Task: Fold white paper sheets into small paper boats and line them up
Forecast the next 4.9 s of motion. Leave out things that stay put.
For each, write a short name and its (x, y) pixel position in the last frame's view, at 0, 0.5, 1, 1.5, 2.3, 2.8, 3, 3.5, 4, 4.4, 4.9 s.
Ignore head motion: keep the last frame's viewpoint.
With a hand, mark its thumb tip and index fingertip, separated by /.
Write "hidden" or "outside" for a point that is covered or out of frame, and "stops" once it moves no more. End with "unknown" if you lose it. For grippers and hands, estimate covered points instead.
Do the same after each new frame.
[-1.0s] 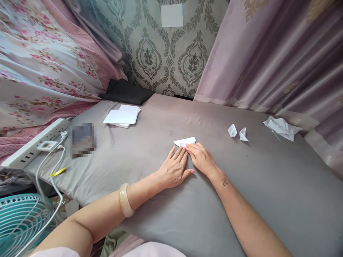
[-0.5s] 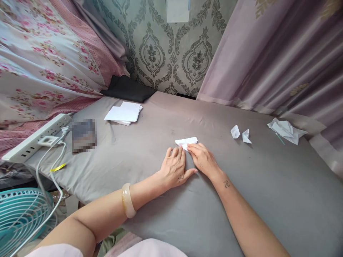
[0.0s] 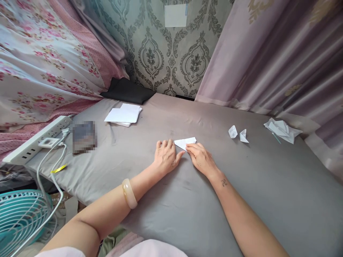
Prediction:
left hand: (184, 152)/(176, 146) (179, 145)/(179, 139) (180, 141)/(180, 137) (183, 146)/(185, 147) (184, 148)/(188, 150) (185, 148)/(188, 146) (186, 149)/(190, 137) (186, 150)/(188, 138) (186, 150)/(188, 138) (186, 149)/(188, 138) (186, 147)/(189, 137)
right hand: (189, 151)/(183, 150) (202, 145)/(197, 142) (194, 148)/(191, 141) (194, 147)/(192, 144) (195, 147)/(195, 148) (196, 147)/(196, 146) (195, 148)/(196, 145) (195, 148)/(194, 144) (196, 147)/(195, 143) (192, 146)/(192, 139) (191, 146)/(191, 145)

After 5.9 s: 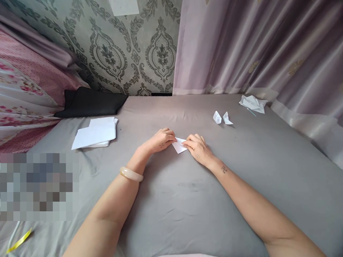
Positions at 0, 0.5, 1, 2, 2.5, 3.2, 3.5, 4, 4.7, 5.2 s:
folded white paper: (180, 146) (180, 145) (180, 145) (181, 145) (183, 145) (185, 140) (185, 142) stops
left hand: (175, 140)/(177, 143) (169, 140)/(175, 145) (167, 144)/(170, 147) (178, 144)/(174, 138) (180, 145)/(175, 142) (182, 140)/(181, 142) (181, 144)/(179, 147) (177, 145)/(177, 148) (175, 146)/(173, 149) (173, 144)/(170, 149)
right hand: (185, 145)/(181, 146) (190, 148)/(185, 150) (193, 150)/(189, 153) (189, 150)/(190, 156) (192, 138)/(190, 137) (194, 141)/(188, 142) (192, 145)/(189, 147) (191, 146)/(190, 148) (191, 145)/(190, 147) (192, 143)/(195, 148)

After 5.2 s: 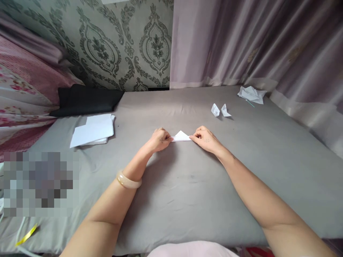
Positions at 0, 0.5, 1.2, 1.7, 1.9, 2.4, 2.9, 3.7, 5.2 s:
folded white paper: (181, 136) (181, 137) (181, 137) (181, 137) (181, 137) (181, 137) (181, 137) (182, 137) (186, 144)
right hand: (191, 137)/(194, 142) (191, 137)/(195, 142) (191, 137)/(196, 142) (192, 138)/(194, 141) (192, 138)/(190, 137) (186, 147)/(180, 140) (180, 149)/(179, 140) (198, 140)/(195, 144) (188, 150)/(185, 144)

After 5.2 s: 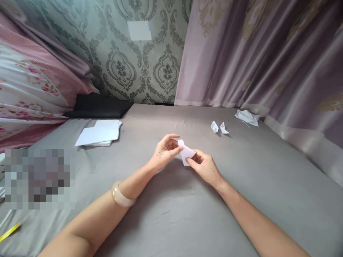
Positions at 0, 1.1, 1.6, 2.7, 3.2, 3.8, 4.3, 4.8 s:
folded white paper: (186, 153) (191, 153) (190, 157) (192, 162) (192, 161) (190, 164) (187, 160) (190, 166)
left hand: (184, 148)/(181, 140) (189, 150)/(191, 150) (189, 151)/(191, 151) (191, 154)/(194, 154) (189, 151)/(192, 152) (186, 149)/(189, 150) (186, 146)/(187, 149) (188, 148)/(187, 158)
right hand: (187, 159)/(185, 153) (196, 156)/(196, 151) (195, 158)/(192, 154) (196, 155)/(192, 154) (197, 157)/(190, 152) (195, 159)/(187, 151) (195, 161)/(188, 157) (189, 156)/(187, 160)

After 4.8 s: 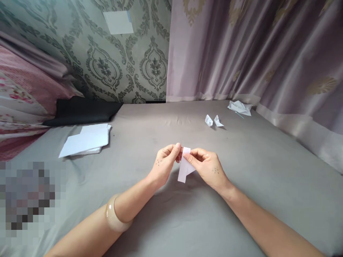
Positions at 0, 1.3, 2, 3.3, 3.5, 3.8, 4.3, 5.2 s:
folded white paper: (186, 165) (184, 166) (188, 169) (180, 161) (181, 163) (183, 163) (176, 143) (175, 143)
left hand: (183, 146)/(183, 157) (185, 149)/(185, 151) (186, 150)/(182, 152) (172, 145)/(166, 150) stops
right hand: (184, 154)/(183, 159) (187, 154)/(184, 149) (187, 152)/(185, 148) (168, 146)/(172, 153) (170, 149)/(172, 156) (172, 146)/(174, 154) (169, 151)/(171, 138) (169, 150)/(170, 148)

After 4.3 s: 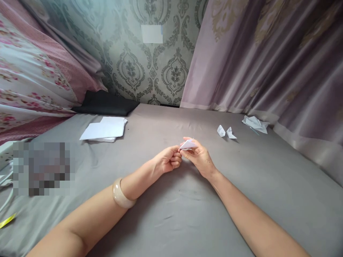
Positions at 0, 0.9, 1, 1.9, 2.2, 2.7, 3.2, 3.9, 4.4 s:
folded white paper: (188, 146) (187, 145) (188, 144) (181, 142) (181, 143) (185, 144) (190, 142) stops
right hand: (181, 152)/(184, 140) (181, 151)/(181, 150) (180, 152)/(181, 150) (180, 157)/(178, 153) (180, 155)/(178, 154) (184, 156)/(181, 156) (197, 145)/(194, 141) (197, 147)/(191, 140) (195, 147)/(189, 139)

